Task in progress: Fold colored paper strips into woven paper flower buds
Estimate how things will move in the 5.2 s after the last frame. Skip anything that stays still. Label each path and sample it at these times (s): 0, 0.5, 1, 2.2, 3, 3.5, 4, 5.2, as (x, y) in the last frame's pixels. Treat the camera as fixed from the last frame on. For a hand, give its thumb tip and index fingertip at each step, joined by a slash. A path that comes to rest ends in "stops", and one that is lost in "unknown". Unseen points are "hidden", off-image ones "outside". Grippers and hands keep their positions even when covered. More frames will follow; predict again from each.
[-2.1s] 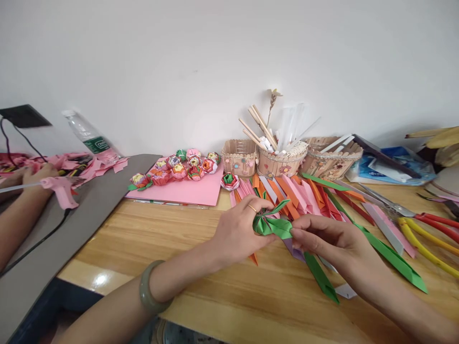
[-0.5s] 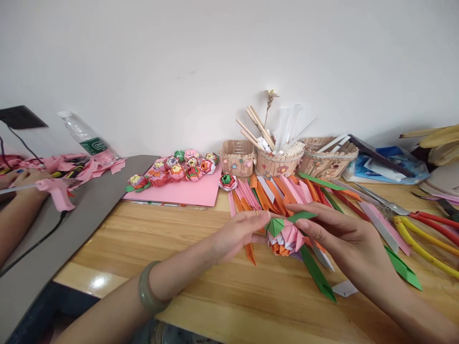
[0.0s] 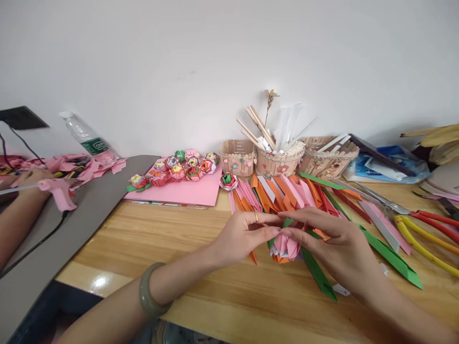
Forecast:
woven paper flower bud with green leaves: (285, 243) (283, 247) (289, 260) (286, 253) (269, 220) (269, 222) (269, 220) (281, 241)
left hand: (282, 230)/(290, 223) (287, 233)/(275, 232) (289, 236)/(273, 227) (293, 256)/(296, 228) (288, 240)/(275, 205) (295, 249)/(273, 207) (291, 244)/(272, 206) (281, 228)/(284, 220)
right hand: (281, 229)/(274, 218) (280, 234)/(285, 240) (281, 233)/(275, 232) (303, 236)/(295, 242) (280, 229)/(285, 242) (281, 226)/(287, 244) (279, 229)/(288, 244) (282, 226)/(280, 222)

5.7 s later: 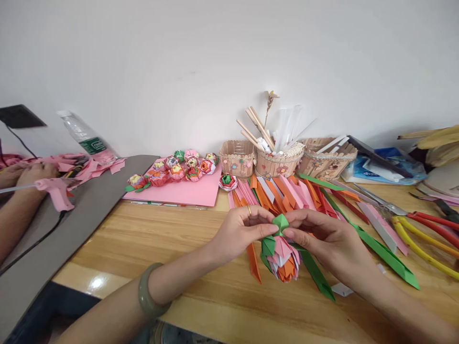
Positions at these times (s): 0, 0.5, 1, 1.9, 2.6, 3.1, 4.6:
woven paper flower bud with green leaves: (280, 252) (281, 254) (285, 249) (269, 220) (270, 222) (271, 214) (274, 234)
left hand: (284, 232)/(276, 227) (277, 232)/(273, 228) (283, 226)/(275, 217) (290, 245)/(276, 204) (290, 250)/(277, 206) (281, 229)/(268, 196) (279, 228)/(279, 218)
right hand: (282, 232)/(279, 228) (283, 230)/(282, 232) (299, 228)/(292, 233) (283, 227)/(287, 240) (284, 227)/(291, 242) (290, 212)/(293, 225) (287, 232)/(280, 221)

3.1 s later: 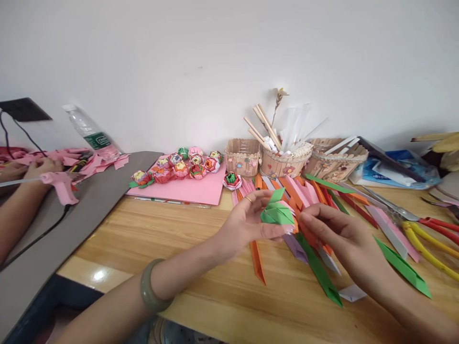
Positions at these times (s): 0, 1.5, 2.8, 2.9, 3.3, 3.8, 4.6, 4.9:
woven paper flower bud with green leaves: (279, 215) (281, 236) (288, 260) (287, 260) (294, 257) (276, 231) (275, 232) (278, 228)
left hand: (290, 231)/(275, 196) (286, 230)/(285, 219) (280, 239)/(276, 237) (279, 238)/(274, 235) (304, 276)/(308, 242) (290, 245)/(280, 220) (309, 263)/(279, 223) (265, 202)/(289, 216)
right hand: (299, 214)/(300, 227) (295, 234)/(287, 223) (293, 240)/(286, 239) (295, 242)/(288, 241) (312, 247)/(299, 256) (291, 234)/(293, 248) (289, 230)/(294, 246) (286, 254)/(292, 200)

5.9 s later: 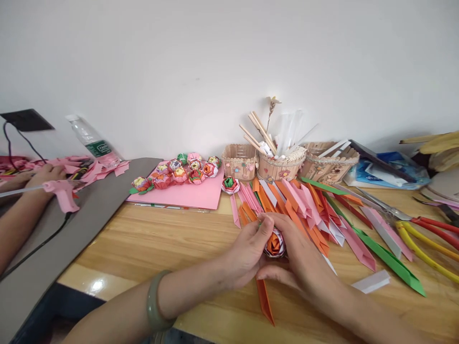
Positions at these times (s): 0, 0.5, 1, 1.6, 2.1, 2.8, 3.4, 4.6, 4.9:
woven paper flower bud with green leaves: (274, 243) (279, 241) (290, 226) (294, 234) (289, 236) (281, 218) (277, 223) (274, 214) (273, 215)
left hand: (270, 214)/(288, 227) (266, 206)/(293, 223) (275, 220)/(283, 206) (290, 239)/(279, 212) (277, 220)/(285, 217) (267, 216)/(276, 198) (265, 208)/(281, 214) (278, 226)/(272, 200) (282, 232)/(274, 205)
right hand: (258, 269)/(260, 217) (270, 259)/(264, 227) (281, 256)/(280, 198) (289, 256)/(282, 215) (294, 228)/(283, 233) (286, 229)/(279, 204) (279, 235)/(277, 208) (287, 225)/(284, 230) (285, 224)/(282, 229)

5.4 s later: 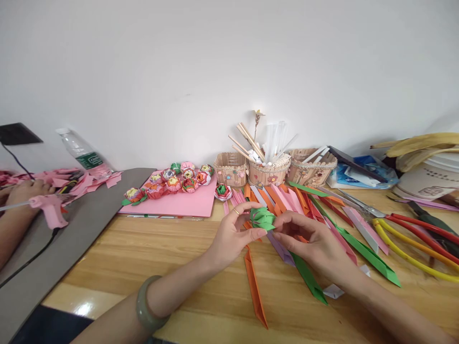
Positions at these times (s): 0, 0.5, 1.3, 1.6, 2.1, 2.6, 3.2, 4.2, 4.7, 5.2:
left hand: (268, 232)/(262, 208) (268, 231)/(263, 208) (270, 233)/(263, 213) (270, 232)/(262, 213) (268, 230)/(259, 211) (268, 232)/(259, 213) (272, 235)/(264, 216) (270, 230)/(262, 217) (270, 231)/(260, 213) (261, 219)/(255, 210)
right hand: (272, 230)/(274, 232) (272, 235)/(273, 238) (273, 230)/(272, 237) (276, 230)/(271, 237) (275, 230)/(268, 232) (272, 231)/(271, 238) (270, 235)/(277, 242) (267, 235)/(275, 238) (275, 232)/(268, 233) (279, 240)/(263, 231)

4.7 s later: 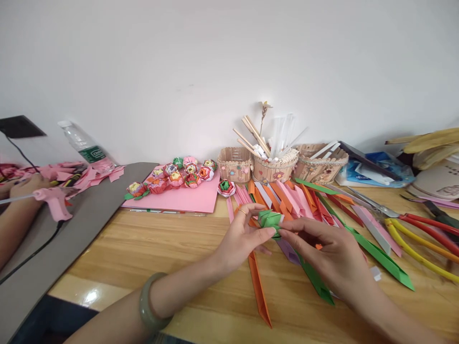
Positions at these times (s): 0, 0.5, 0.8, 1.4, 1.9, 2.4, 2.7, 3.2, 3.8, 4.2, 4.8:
left hand: (277, 229)/(266, 211) (267, 217)/(261, 207) (266, 215)/(262, 204) (265, 213)/(261, 207) (267, 216)/(266, 209) (273, 222)/(268, 203) (279, 231)/(271, 206) (281, 233)/(272, 210) (279, 229)/(265, 212) stops
right hand: (282, 231)/(274, 231) (286, 239)/(269, 230) (284, 229)/(279, 223) (282, 227)/(278, 227) (274, 234)/(280, 235) (277, 231)/(276, 233) (278, 227)/(279, 238) (277, 231)/(279, 238) (280, 230)/(274, 235) (279, 227)/(277, 235) (284, 226)/(280, 229)

